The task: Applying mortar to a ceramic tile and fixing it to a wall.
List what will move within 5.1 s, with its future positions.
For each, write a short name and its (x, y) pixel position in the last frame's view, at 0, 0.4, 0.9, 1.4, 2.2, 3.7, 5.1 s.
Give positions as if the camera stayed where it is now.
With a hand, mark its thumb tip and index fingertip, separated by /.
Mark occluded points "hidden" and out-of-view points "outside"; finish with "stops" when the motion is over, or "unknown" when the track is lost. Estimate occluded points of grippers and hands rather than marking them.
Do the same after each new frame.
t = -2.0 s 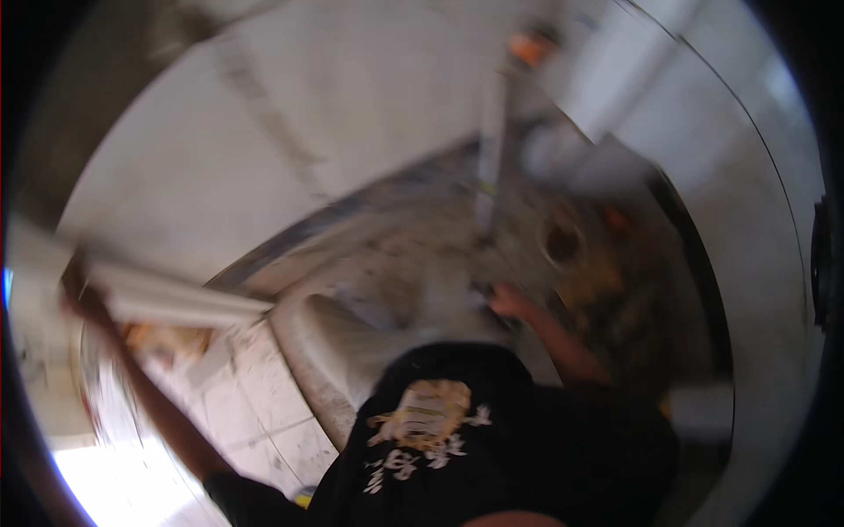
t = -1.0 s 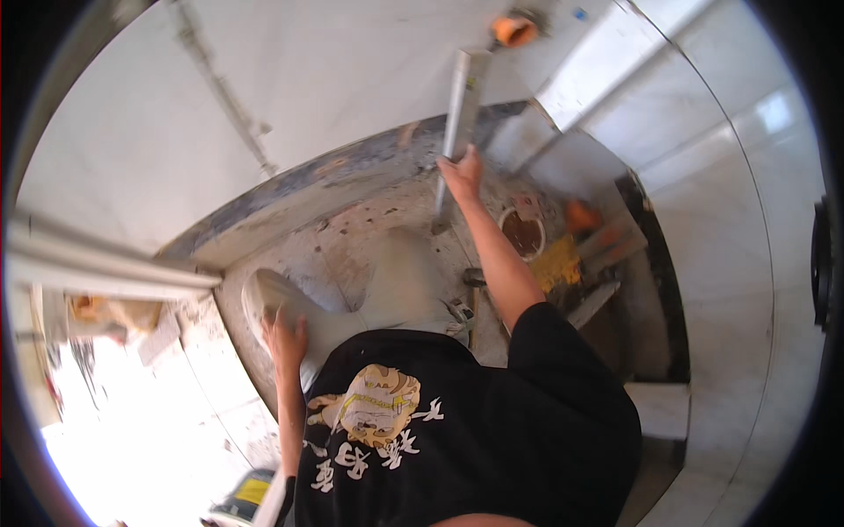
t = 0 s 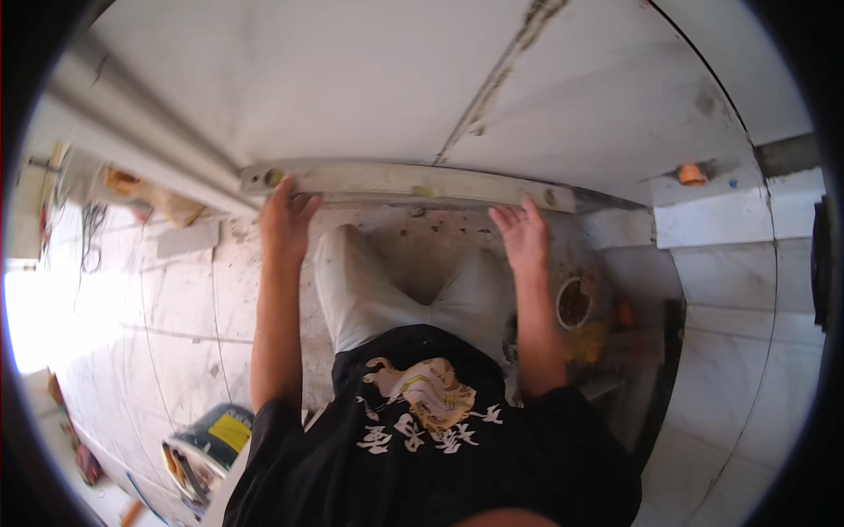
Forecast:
metal spirit level: (419, 182) (441, 130) (434, 127) (445, 113) (403, 112) (560, 481) (93, 118)
left hand: (280, 186)/(287, 182) (277, 179)/(283, 177) (263, 183)/(270, 183) (285, 167)/(293, 168) (307, 183)/(315, 184) (270, 254)/(258, 231) (180, 112)/(112, 127)
right hand: (525, 200)/(514, 197) (519, 189)/(508, 183) (510, 183)/(501, 177) (520, 179)/(511, 174) (533, 190)/(523, 181) (562, 241)/(555, 221) (428, 279)/(424, 280)

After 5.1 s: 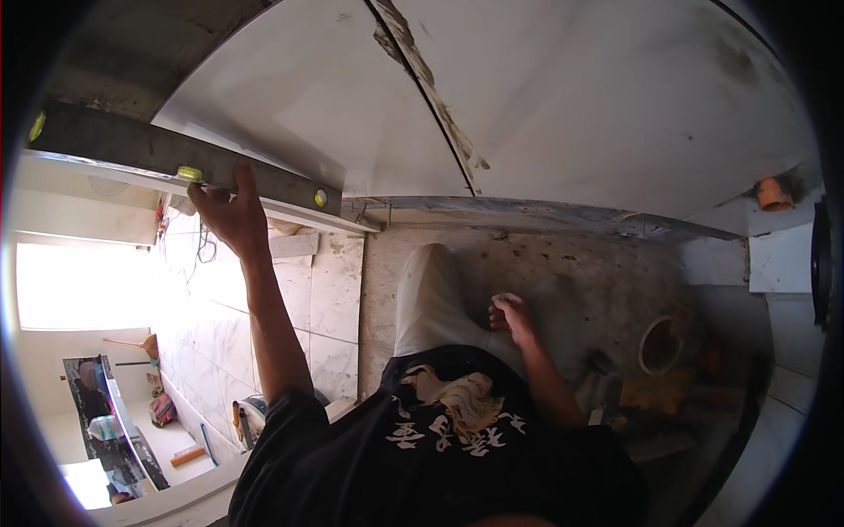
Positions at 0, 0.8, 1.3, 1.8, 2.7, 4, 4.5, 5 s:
metal spirit level: (191, 158) (190, 170) (199, 171) (208, 168) (280, 217) (412, 53) (314, 49) (341, 278)
left hand: (243, 160)/(203, 167) (236, 168)/(208, 180) (243, 168)/(216, 169) (251, 163)/(221, 166) (289, 270)/(251, 196) (178, 156)/(198, 133) (177, 177)/(187, 159) (199, 242)/(212, 196)
right hand: (495, 298)/(492, 299) (499, 298)/(496, 298) (504, 307)/(500, 311) (506, 302)/(504, 306) (488, 268)/(492, 211) (731, 118)/(747, 68) (736, 131)/(748, 71) (646, 292)/(660, 241)

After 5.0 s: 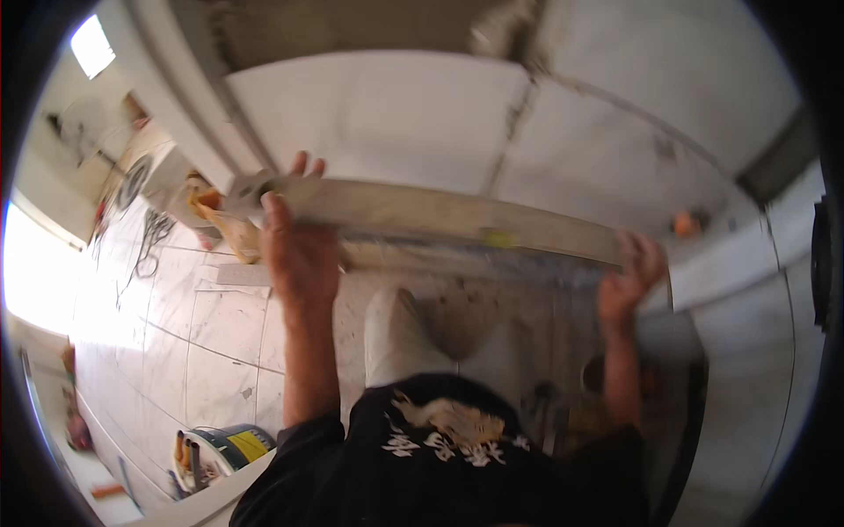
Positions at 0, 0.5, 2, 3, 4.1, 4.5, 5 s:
metal spirit level: (477, 220) (493, 271) (484, 280) (484, 280) (484, 280) (484, 280) (494, 277)
rubber mallet with wooden handle: (542, 408) (542, 408) (274, 271) (279, 240) (538, 392) (504, 368) (515, 387)
left hand: (269, 199)/(272, 167) (494, 228)/(505, 197) (403, 178)/(321, 162) (409, 174)/(325, 159) (457, 225)/(388, 204) (451, 234)/(404, 212) (496, 283)/(488, 262)
right hand: (608, 269)/(616, 228) (559, 361)/(567, 357) (263, 294)/(257, 294) (281, 266)/(266, 270) (527, 399)/(526, 392) (498, 386)/(496, 374) (509, 400)/(513, 393)

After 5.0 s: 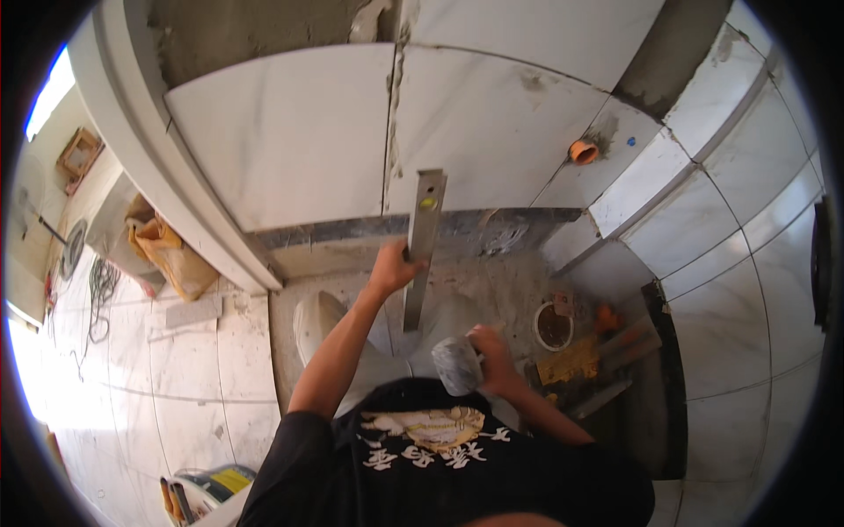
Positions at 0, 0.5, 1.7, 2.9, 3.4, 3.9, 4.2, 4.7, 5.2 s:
metal spirit level: (419, 260) (213, 146) (410, 235) (404, 230) (404, 245) (439, 84) (439, 62) (438, 81) (413, 70)
rubber mallet with wooden handle: (470, 356) (546, 298) (732, 266) (708, 244) (688, 219) (685, 219) (683, 224) (668, 225) (675, 229)
left hand: (423, 264)/(412, 248) (224, 148)/(248, 148) (371, 238)/(369, 260) (372, 237)/(367, 249) (375, 246)/(371, 261) (382, 114)/(368, 148) (380, 99)/(371, 122) (378, 115)/(367, 142) (339, 112)/(349, 127)
right hand: (464, 362)/(465, 352) (519, 326)/(517, 296) (719, 251)/(720, 252) (717, 259)/(721, 258) (697, 227)/(702, 227) (691, 226)/(694, 226) (692, 232)/(698, 233) (679, 232)/(681, 236) (683, 235)/(688, 243)

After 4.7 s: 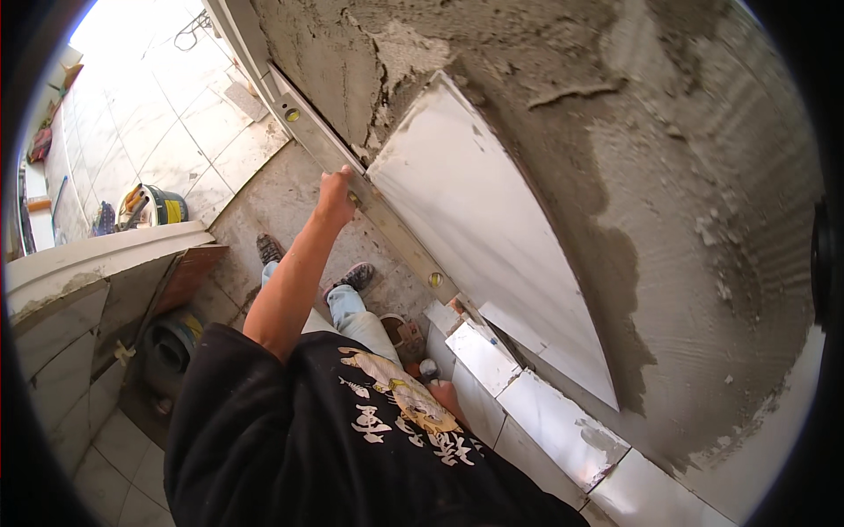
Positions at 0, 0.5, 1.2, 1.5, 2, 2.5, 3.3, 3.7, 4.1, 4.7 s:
metal spirit level: (365, 195) (350, 184) (227, 170) (209, 151) (239, 149) (238, 131) (226, 130) stops
rubber mallet with wooden handle: (433, 377) (433, 384) (308, 362) (289, 368) (342, 282) (277, 257) (222, 159) (242, 139) stops
left hand: (351, 167)/(345, 167) (333, 151)/(341, 155) (228, 165)/(229, 154) (224, 149)/(223, 136) (248, 149)/(240, 133) (254, 118)/(246, 101) (320, 143)/(293, 111) (323, 150)/(297, 117) stops
right hand: (426, 386)/(430, 390) (426, 390)/(428, 397) (297, 364)/(307, 360) (281, 370)/(287, 364) (332, 280)/(339, 278) (269, 259)/(276, 243) (213, 165)/(207, 161) (234, 145)/(230, 144) stops

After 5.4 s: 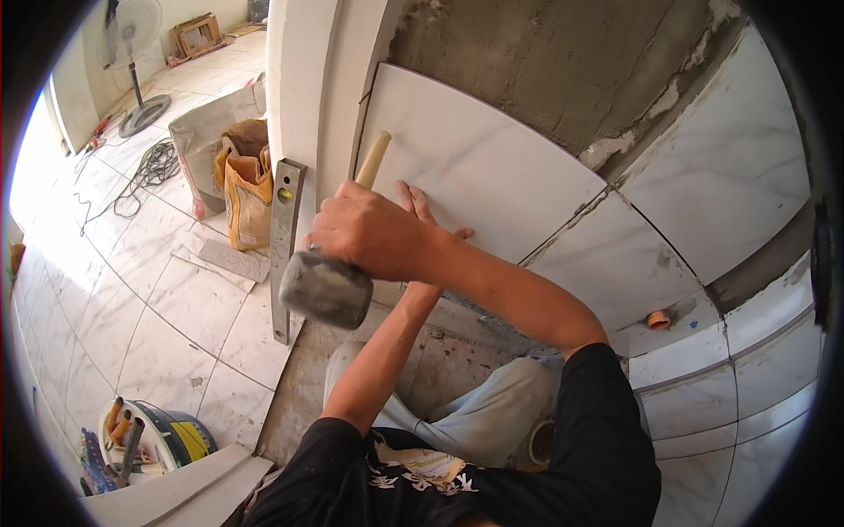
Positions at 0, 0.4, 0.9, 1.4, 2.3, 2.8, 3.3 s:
rubber mallet with wooden handle: (346, 231) (369, 243) (360, 240) (349, 285) (357, 228) (354, 215) (347, 199)
left hand: (477, 227)/(416, 184) (474, 226)/(427, 186) (470, 229)/(421, 192) (472, 228)/(424, 187) (469, 222)/(422, 182) (473, 222)/(426, 187) (471, 228)/(440, 198)
right hand: (330, 240)/(332, 239) (353, 262)/(357, 264) (341, 258)/(346, 257) (340, 298)/(347, 300) (345, 246)/(350, 248) (345, 218)/(342, 218) (335, 223)/(338, 223)

